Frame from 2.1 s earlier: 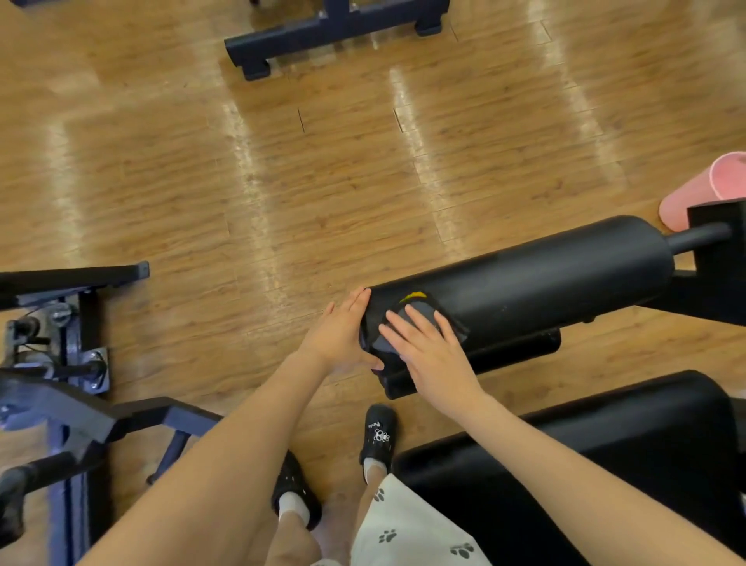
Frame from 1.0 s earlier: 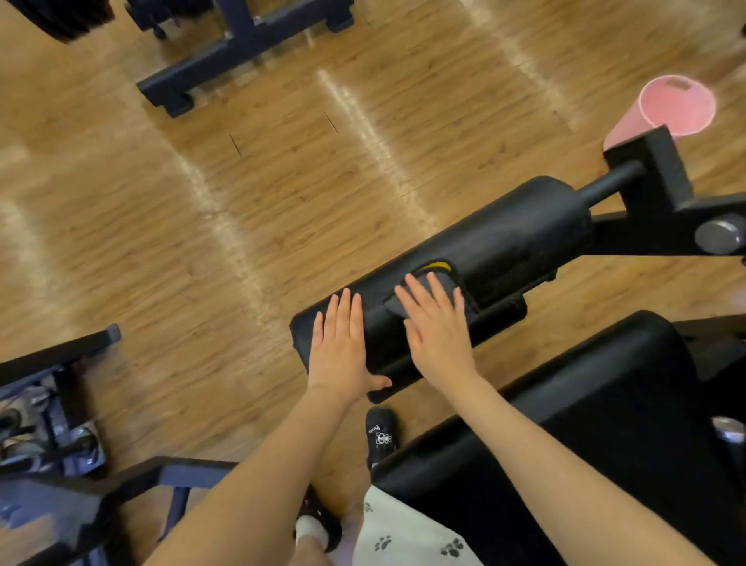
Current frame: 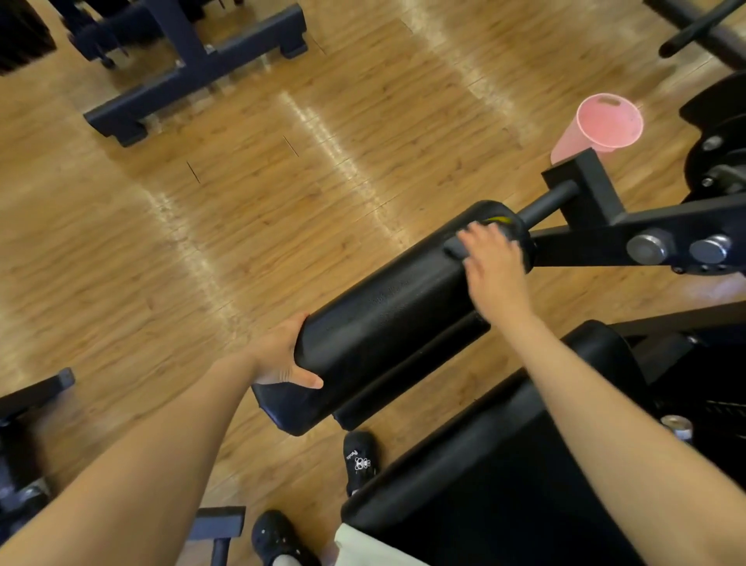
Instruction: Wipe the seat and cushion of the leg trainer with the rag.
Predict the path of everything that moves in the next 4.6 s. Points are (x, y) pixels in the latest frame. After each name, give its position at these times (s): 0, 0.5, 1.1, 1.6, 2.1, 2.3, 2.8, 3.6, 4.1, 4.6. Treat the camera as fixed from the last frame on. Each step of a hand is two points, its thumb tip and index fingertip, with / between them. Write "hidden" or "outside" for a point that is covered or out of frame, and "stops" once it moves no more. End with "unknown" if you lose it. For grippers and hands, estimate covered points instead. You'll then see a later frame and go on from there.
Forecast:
gray rag with yellow stripe: (486, 239) (372, 316) (330, 374) (348, 350) (434, 261) (365, 317) (419, 288) (364, 323) (351, 331) (337, 324)
left hand: (324, 380)/(315, 313) (322, 388)/(284, 318) (293, 445)/(253, 361) (294, 420)/(253, 357) (342, 409)/(299, 339) (329, 400)/(298, 314) (326, 396)/(301, 313) (246, 321)/(285, 274) (307, 273)/(359, 263) (369, 217)/(411, 235)
right hand: (470, 259)/(462, 228) (355, 345)/(337, 314) (357, 414)/(307, 397) (357, 379)/(322, 364) (418, 272)/(408, 248) (356, 348)/(335, 321) (397, 301)/(395, 270) (340, 314)/(374, 295) (337, 304)/(377, 314) (331, 309)/(371, 322)

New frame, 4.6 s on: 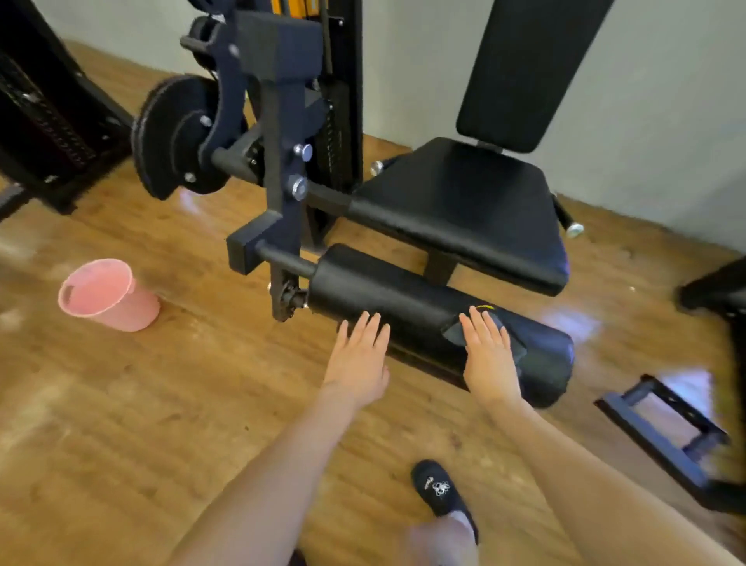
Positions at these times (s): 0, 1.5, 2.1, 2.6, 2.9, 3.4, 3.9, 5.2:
gray rag with yellow stripe: (484, 334) (430, 366) (364, 310) (355, 314) (392, 330) (361, 320) (369, 315) (443, 351)
left hand: (389, 360)/(387, 315) (359, 348)/(352, 318) (354, 355)/(335, 326) (347, 355)/(334, 325) (345, 353)/(334, 324) (345, 342)/(336, 313) (346, 330)/(345, 300) (367, 344)/(361, 314)
right hand: (473, 352)/(466, 309) (424, 380)/(424, 358) (357, 309)/(357, 291) (353, 321)/(337, 305) (405, 357)/(379, 337) (355, 329)/(343, 313) (362, 319)/(356, 302) (429, 352)/(436, 337)

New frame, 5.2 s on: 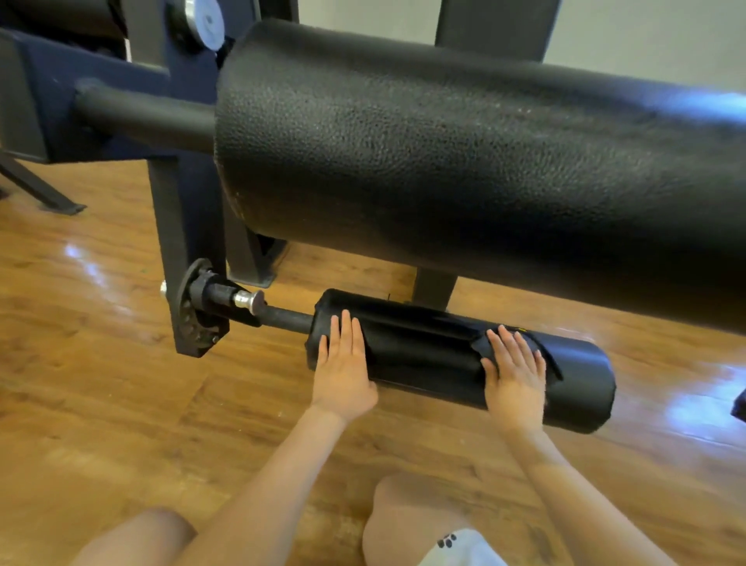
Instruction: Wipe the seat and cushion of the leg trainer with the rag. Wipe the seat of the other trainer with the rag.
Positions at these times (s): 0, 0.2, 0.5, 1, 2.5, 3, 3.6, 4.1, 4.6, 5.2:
gray rag with yellow stripe: (513, 352) (438, 340) (525, 350) (557, 395) hidden hidden hidden hidden hidden hidden
right hand: (487, 361)/(492, 333) (412, 356)/(415, 321) (502, 365)/(501, 333) (552, 424)/(544, 375) unknown

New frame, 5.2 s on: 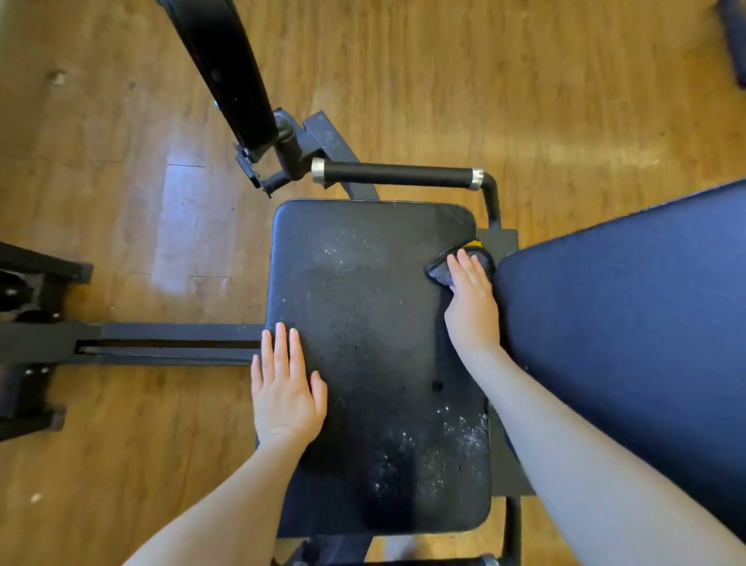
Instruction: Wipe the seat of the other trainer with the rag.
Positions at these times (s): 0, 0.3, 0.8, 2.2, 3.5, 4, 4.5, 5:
gray rag with yellow stripe: (460, 266) (461, 337) (462, 458) (441, 237) (413, 511) (421, 288) (416, 228) (415, 339)
right hand: (464, 289)/(454, 254) (467, 362)/(458, 322) (440, 481)/(440, 438) (429, 248)/(421, 218) (395, 549)/(386, 495) (416, 303)/(409, 280) (405, 239)/(395, 207) (405, 371)/(394, 334)

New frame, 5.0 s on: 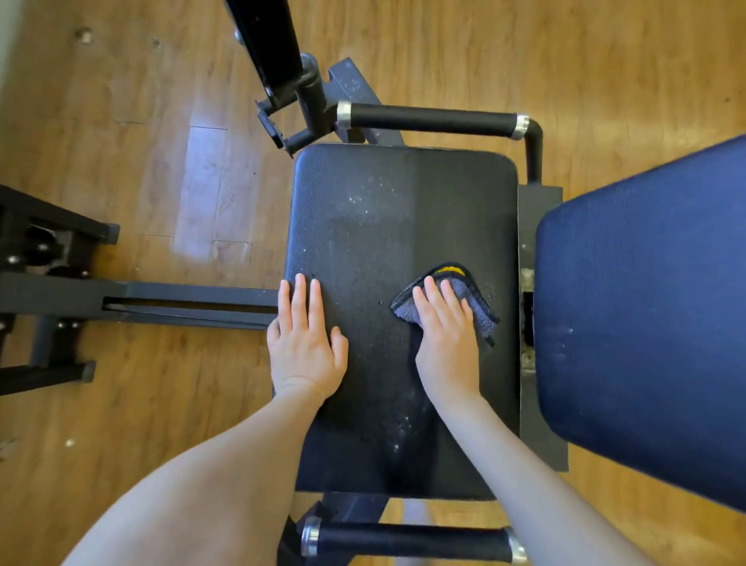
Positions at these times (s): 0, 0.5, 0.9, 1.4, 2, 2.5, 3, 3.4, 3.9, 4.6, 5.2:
gray rag with yellow stripe: (444, 299) (419, 440) (393, 476) (421, 199) (415, 242) (411, 360) (392, 479) (399, 218) (391, 198) (382, 425) (370, 368)
left hand: (333, 325)/(309, 281) (334, 320)/(311, 277) (334, 321)/(310, 278) (335, 322)/(311, 279) (335, 323)/(310, 280) (334, 320)/(310, 277) (302, 376)/(275, 338) (305, 390)/(268, 356) stops
right hand: (430, 333)/(421, 292) (402, 470)/(390, 424) (372, 497)/(362, 453) (422, 206)/(409, 173) (398, 264)/(391, 229) (392, 385)/(383, 348) (382, 493)/(358, 456) (409, 227)/(400, 202) (375, 217)/(365, 185) (366, 450)/(346, 420) (370, 384)/(350, 355)

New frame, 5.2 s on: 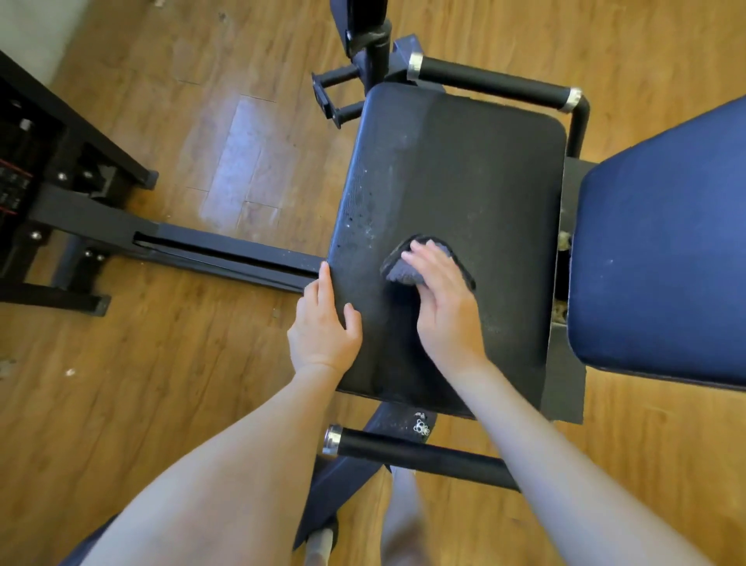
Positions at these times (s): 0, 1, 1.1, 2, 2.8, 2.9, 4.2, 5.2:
gray rag with yellow stripe: (424, 264) (401, 261) (402, 278) (387, 238) (355, 332) (350, 298) (396, 95) (470, 132)
left hand: (348, 298)/(318, 258) (345, 297)/(313, 256) (342, 296)/(315, 256) (345, 345)/(303, 330) (401, 386)/(345, 397) (401, 385)/(344, 396) (370, 299)/(340, 283) (378, 298)/(352, 291)
right hand: (424, 276)/(405, 253) (390, 289)/(371, 259) (396, 305)/(372, 280) (391, 261)/(364, 251) (382, 348)/(344, 364) (370, 308)/(335, 318) (408, 96)/(384, 81) (466, 148)/(450, 125)

